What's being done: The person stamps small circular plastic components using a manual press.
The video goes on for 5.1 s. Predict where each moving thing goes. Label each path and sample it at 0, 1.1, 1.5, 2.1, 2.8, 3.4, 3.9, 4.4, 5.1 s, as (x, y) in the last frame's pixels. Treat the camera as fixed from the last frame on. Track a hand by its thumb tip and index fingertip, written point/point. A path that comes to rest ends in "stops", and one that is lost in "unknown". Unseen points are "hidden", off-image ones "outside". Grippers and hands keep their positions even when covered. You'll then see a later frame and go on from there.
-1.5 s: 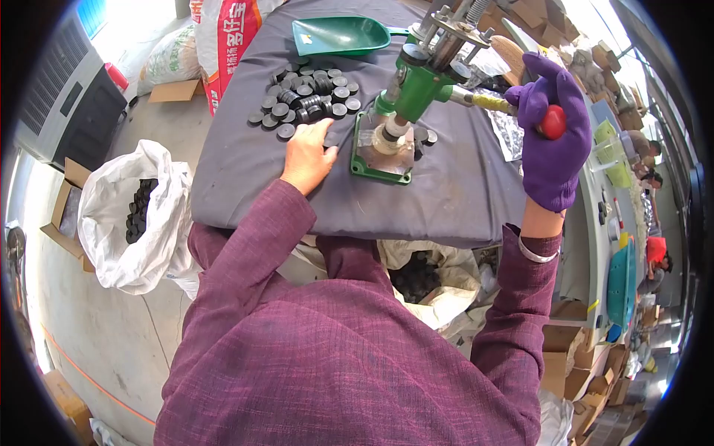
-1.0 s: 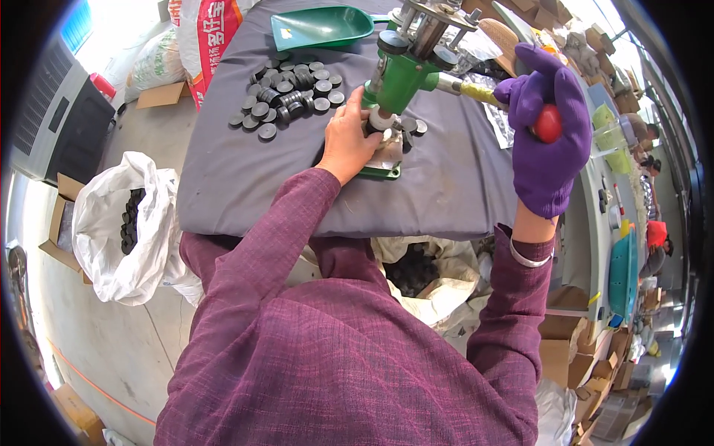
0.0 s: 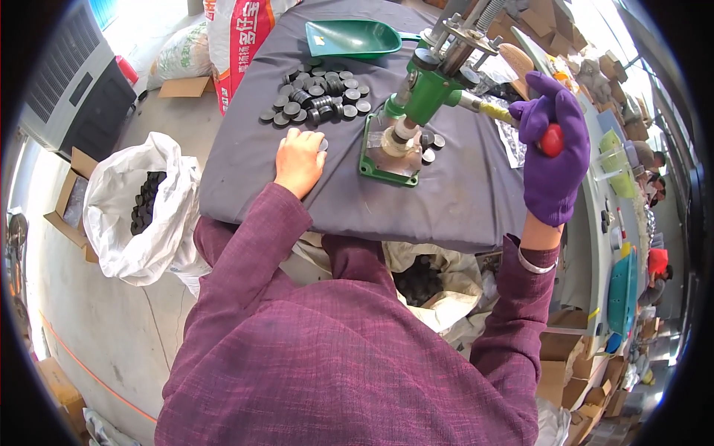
press lever with red knob: (498, 113) (494, 145) (516, 139) hidden hidden hidden hidden hidden hidden
black plastic cap: hidden hidden (380, 139) (403, 167) (393, 175) (379, 180) (401, 218) (401, 218) (337, 145)
left hand: (322, 154)/(321, 135) (370, 126)/(377, 106) (306, 132)/(308, 111) (320, 147)/(333, 131) (319, 136)/(323, 120) (311, 133)/(316, 118) unknown
right hand: (560, 102)/(532, 82) (475, 206)/(471, 193) (489, 164)/(481, 149) (515, 114)/(498, 107) (507, 105)/(489, 100) (488, 91)/(477, 88) (489, 86)/(476, 81) (489, 68)/(473, 59) (506, 74)/(491, 74)

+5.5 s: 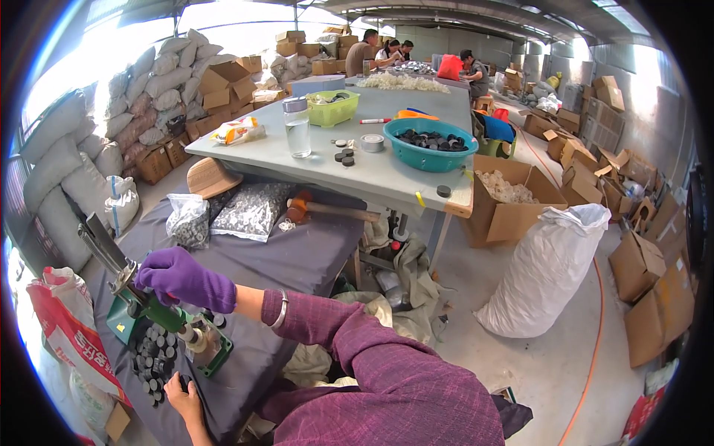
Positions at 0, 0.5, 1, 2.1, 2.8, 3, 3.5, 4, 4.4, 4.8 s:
press lever with red knob: hidden hidden (167, 281) (167, 302) (166, 304) (164, 294) (164, 294) (170, 303) (183, 309) (165, 300)
black plastic cap: (184, 382) (186, 383) (176, 377) (186, 343) hidden hidden hidden hidden hidden hidden
black plastic cap: hidden hidden hidden hidden (187, 368) (188, 362) (189, 347) (193, 339) hidden hidden
left hand: (189, 386)/(176, 375) (192, 388)/(181, 376) (192, 375)/(173, 363) (202, 337)/(169, 326) (188, 372)/(180, 361) (191, 370)/(182, 360) (198, 351)/(168, 335) (204, 337)/(171, 327) (185, 373)/(176, 362) (191, 383)/(177, 374)
right hand: (143, 278)/(143, 287) (147, 278)/(146, 287) (176, 285)/(175, 284) (180, 279)/(177, 289) (178, 285)/(171, 294) (155, 249)/(148, 263) (158, 248)/(147, 262) (188, 282)/(180, 297) (217, 331)/(205, 331) (165, 261)/(157, 276)

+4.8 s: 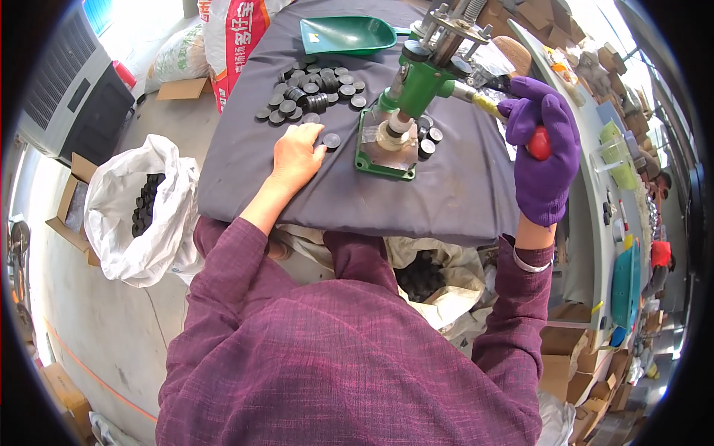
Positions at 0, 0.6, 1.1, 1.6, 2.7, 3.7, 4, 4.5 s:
press lever with red knob: (488, 105) (489, 105) (476, 133) (486, 107) (478, 108) (487, 105) (488, 104) (478, 125)
black plastic cap: (331, 140) (382, 132) (394, 134) hidden hidden hidden hidden hidden
black plastic cap: hidden (311, 119) (311, 119) (314, 128) (383, 129) hidden hidden hidden
black plastic cap: hidden hidden hidden hidden hidden (312, 135) (374, 135) (386, 131)
left hand: (322, 147)/(322, 128) (379, 143)/(378, 104) (385, 139)/(379, 103) (315, 137)/(314, 121) (393, 138)/(378, 95) (311, 145)/(311, 127) (374, 143)/(372, 107) (390, 138)/(377, 97)
right hand: (548, 101)/(517, 88) (550, 103)/(518, 87) (461, 203)/(461, 189) (543, 111)/(512, 98) (537, 138)/(502, 126) (553, 100)/(516, 81) (553, 101)/(515, 84) (495, 176)/(481, 161)

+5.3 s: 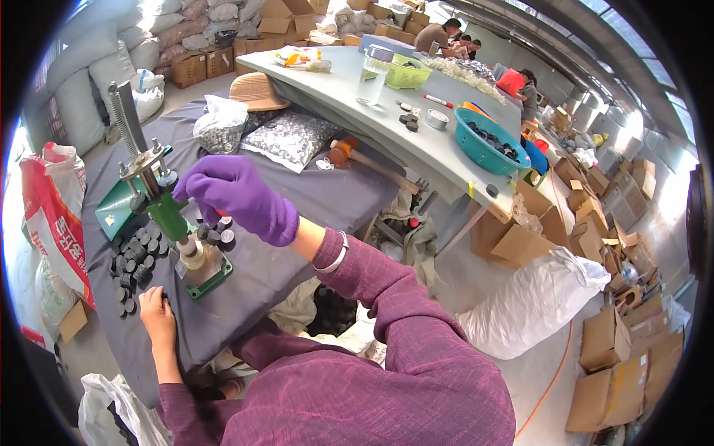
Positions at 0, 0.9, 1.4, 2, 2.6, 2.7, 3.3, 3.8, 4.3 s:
press lever with red knob: hidden hidden (186, 184) (185, 198) (204, 214) (202, 214) (185, 194) (186, 194) (207, 214)
black plastic cap: (164, 297) (163, 301) (161, 298) (181, 257) hidden hidden hidden hidden hidden
black plastic cap: hidden hidden hidden (127, 307) (127, 307) (130, 306) (148, 298) (182, 256) hidden
left hand: (163, 302)/(157, 288) (166, 308)/(156, 293) (170, 300)/(157, 283) (199, 258)/(165, 236) (167, 275)/(154, 258) (148, 295)/(134, 283) (162, 299)/(150, 287) (199, 252)/(169, 232) (162, 273)/(151, 256)
right hand: (196, 186)/(185, 198) (192, 181)/(181, 191) (209, 186)/(196, 189) (210, 160)/(192, 176) (241, 259)/(229, 258) (238, 254)/(226, 253) (206, 143)/(185, 160) (212, 139)/(189, 157) (241, 262)/(232, 261)

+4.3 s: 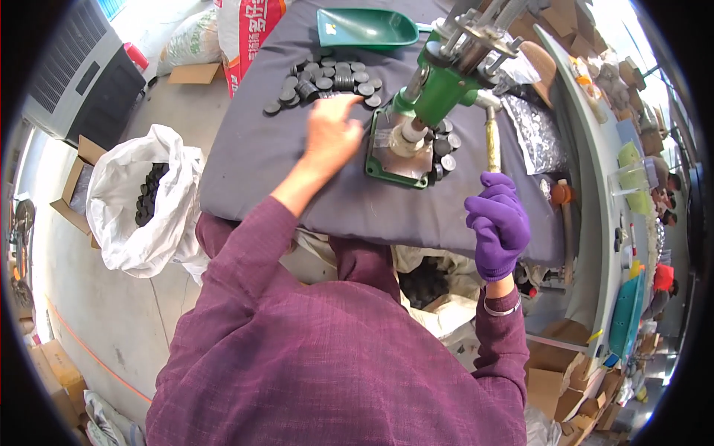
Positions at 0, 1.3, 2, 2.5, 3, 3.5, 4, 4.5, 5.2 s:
press lever with red knob: (493, 145) (504, 130) (509, 128) (512, 125) (495, 145) (499, 138) (513, 120) (511, 120) (506, 144)
black plastic cap: (271, 107) (400, 131) hidden hidden hidden hidden hidden hidden hidden
black plastic cap: hidden (287, 97) (345, 116) (392, 136) (401, 131) hidden hidden hidden hidden
black plastic cap: hidden hidden hidden (287, 98) (287, 98) (305, 108) (314, 113) (398, 133) hidden
left hand: (352, 120)/(358, 97) (407, 140)/(396, 101) (295, 118)/(296, 98) (393, 145)/(390, 101) (406, 142)/(395, 91) (299, 121)/(297, 105) (317, 120)/(312, 103) (398, 141)/(394, 103) (349, 100)/(357, 77)
right hand: (474, 216)/(472, 207) (543, 178)/(516, 162) (550, 166)/(526, 151) (573, 146)/(536, 126) (477, 219)/(477, 207) (501, 200)/(491, 189) (590, 130)/(544, 104) (589, 140)/(546, 113) (478, 217)/(478, 204)

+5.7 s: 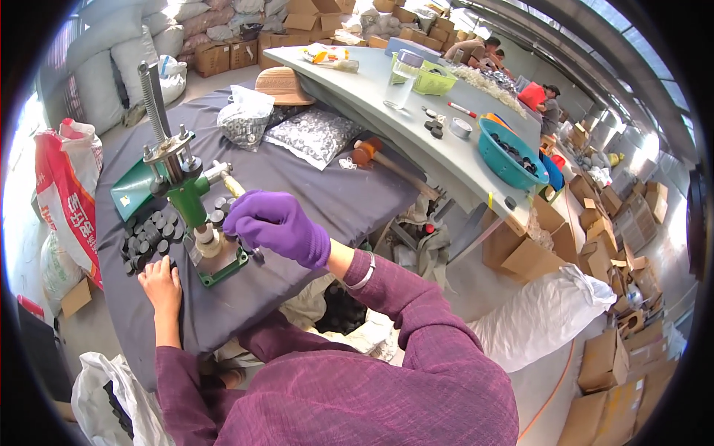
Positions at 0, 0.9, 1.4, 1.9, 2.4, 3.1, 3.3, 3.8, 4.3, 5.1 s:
press lever with red knob: (234, 187) (207, 184) (212, 191) (224, 201) (208, 189) (232, 203) (225, 206) (216, 198) (225, 203) (212, 192)
black plastic cap: hidden (162, 283) (162, 283) (179, 267) (198, 251) (211, 239) hidden hidden hidden hidden
black plastic cap: hidden (149, 288) (149, 288) (149, 288) (149, 288) (149, 288) (149, 288) (149, 288) (165, 273) (195, 248)
left hand: (173, 271)/(165, 258) (204, 258)/(178, 232) (210, 243)/(179, 222) (178, 292)/(173, 276) (205, 255)/(178, 226) (202, 253)/(176, 222) (181, 267)/(170, 246) (212, 243)/(183, 221) (161, 278)/(152, 268) (205, 251)/(185, 229)
right hand: (241, 229)/(232, 230) (227, 141)/(211, 162) (249, 188)/(235, 206) (254, 238)/(246, 239) (235, 150)/(216, 166) (263, 257)/(255, 253) (255, 251)/(247, 252) (252, 228)/(242, 236) (256, 246)/(248, 249) (246, 174)/(232, 191)

